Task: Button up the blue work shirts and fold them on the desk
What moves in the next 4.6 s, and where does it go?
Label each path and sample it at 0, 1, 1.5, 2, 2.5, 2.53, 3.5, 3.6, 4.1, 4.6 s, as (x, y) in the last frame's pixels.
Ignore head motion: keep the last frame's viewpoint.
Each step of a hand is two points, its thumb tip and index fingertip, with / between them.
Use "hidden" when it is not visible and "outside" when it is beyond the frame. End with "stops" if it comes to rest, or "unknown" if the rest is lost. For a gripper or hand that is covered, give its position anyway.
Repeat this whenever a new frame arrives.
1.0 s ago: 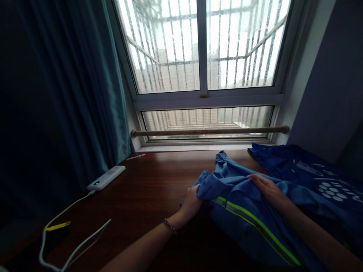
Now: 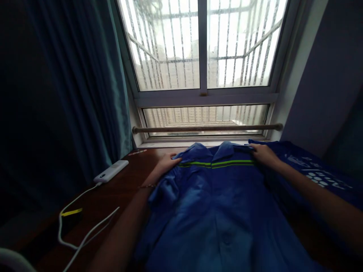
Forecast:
left hand: (182, 158)/(181, 157) (212, 166)/(209, 168) (211, 163)/(209, 164) (209, 165)/(209, 166) (210, 165)/(211, 168) (210, 166)/(211, 168) (210, 165)/(212, 165) (209, 164)/(210, 162) (208, 165)/(211, 166) (210, 165)/(212, 167)

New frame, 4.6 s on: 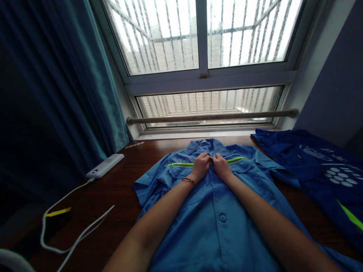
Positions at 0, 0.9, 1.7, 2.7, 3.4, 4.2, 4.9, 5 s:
light blue work shirt: (213, 200) (213, 201) (213, 201) (213, 201) (214, 198) (213, 192) stops
left hand: (210, 160)/(212, 161) (211, 157)/(208, 159) (209, 158)/(206, 160) (210, 158)/(211, 156) (210, 163)/(214, 161) (214, 170)/(209, 172) (212, 166)/(205, 168) (212, 166)/(205, 168)
right hand: (214, 160)/(213, 162) (211, 159)/(211, 158) (209, 163)/(208, 163) (214, 158)/(212, 159) (225, 152)/(223, 147) (214, 170)/(212, 170) (211, 171)/(209, 170) (211, 171)/(208, 170)

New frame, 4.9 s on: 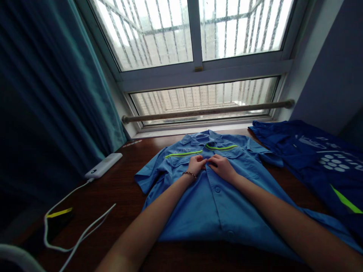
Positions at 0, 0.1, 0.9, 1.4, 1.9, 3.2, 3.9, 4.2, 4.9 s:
left hand: (211, 159)/(204, 162) (211, 159)/(204, 162) (208, 161)/(210, 163) (208, 163)/(211, 162) (210, 163)/(213, 164) (212, 163)/(209, 164) (219, 172)/(213, 170) (221, 168)/(211, 168) (215, 170)/(213, 174)
right hand: (210, 165)/(207, 163) (210, 164)/(207, 164) (211, 162)/(210, 160) (212, 162)/(206, 158) (212, 164)/(211, 165) (221, 152)/(221, 151) (215, 169)/(213, 171) (219, 171)/(217, 173) (218, 172)/(218, 176)

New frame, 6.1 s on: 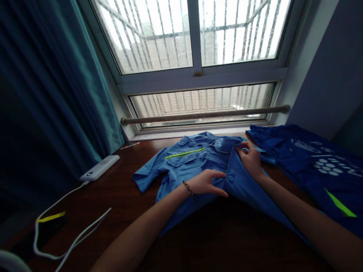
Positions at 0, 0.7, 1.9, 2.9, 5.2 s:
left hand: (227, 195)/(228, 181) (214, 175)/(214, 171) (213, 172)/(212, 172) (215, 175)/(212, 177) (174, 155)/(168, 151)
right hand: (236, 146)/(239, 147) (217, 173)/(217, 174) stops

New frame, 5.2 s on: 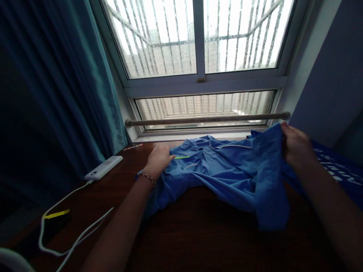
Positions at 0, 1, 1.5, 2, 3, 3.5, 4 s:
light blue work shirt: (218, 170) (214, 196) (224, 197) (241, 202) (125, 164) (118, 169) (118, 169)
dark blue work shirt: (329, 170) (329, 170) (329, 170) (329, 170) (329, 170) (329, 170) (349, 192)
left hand: (177, 157)/(171, 154) (138, 200)/(138, 189) (173, 156)/(174, 158) (230, 185)/(216, 163) (137, 167)/(129, 153) (194, 172)/(197, 161) (194, 175)/(198, 167)

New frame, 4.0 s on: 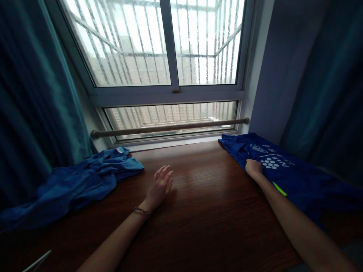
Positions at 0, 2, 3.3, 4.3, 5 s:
dark blue work shirt: (281, 172) (215, 214) (210, 211) (206, 197) (201, 196)
left hand: (171, 180)/(174, 172) (158, 152)/(153, 146) unknown
right hand: (248, 163)/(246, 163) (234, 134)/(233, 134) (243, 145)/(247, 140) (198, 168)/(196, 163) (195, 162)/(196, 164)

